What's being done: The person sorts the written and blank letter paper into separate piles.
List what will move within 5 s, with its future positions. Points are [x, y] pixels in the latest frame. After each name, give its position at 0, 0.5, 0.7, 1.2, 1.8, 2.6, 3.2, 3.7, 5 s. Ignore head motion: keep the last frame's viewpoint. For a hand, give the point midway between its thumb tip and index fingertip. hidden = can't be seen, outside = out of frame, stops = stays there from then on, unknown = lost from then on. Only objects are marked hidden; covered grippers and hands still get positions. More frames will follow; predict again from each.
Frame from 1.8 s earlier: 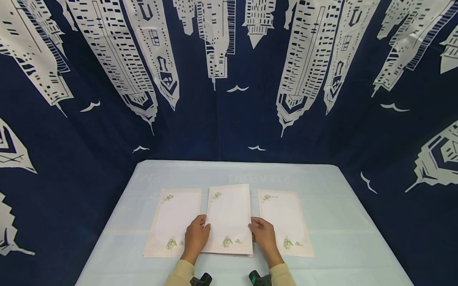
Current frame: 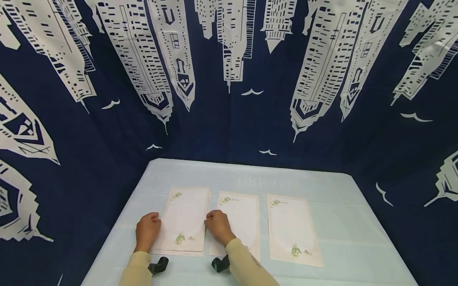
written floral letter paper: [237, 225] [237, 225] [237, 225] [237, 225] [237, 225] [240, 227] [245, 228] [267, 225] [288, 229]
left hand: [162, 218] [180, 216] [194, 218] [219, 222] [225, 224] [222, 224] [227, 224] [249, 220] [269, 225]
right hand: [212, 220] [223, 222] [234, 222] [264, 229] [261, 231] [267, 228] [272, 227] [297, 227] [320, 231]

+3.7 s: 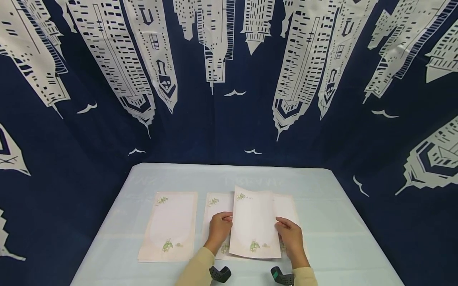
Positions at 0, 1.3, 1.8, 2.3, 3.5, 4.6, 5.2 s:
written floral letter paper: [254, 223] [274, 226] stops
blank floral letter paper: [224, 224] [224, 224] [224, 224] [224, 224] [225, 225] [214, 221] [181, 220]
left hand: [236, 220] [256, 223] [240, 219] [213, 218] [211, 220] [196, 220] [161, 220]
right hand: [282, 222] [304, 225] [289, 225] [262, 227] [251, 227] [241, 220] [208, 218]

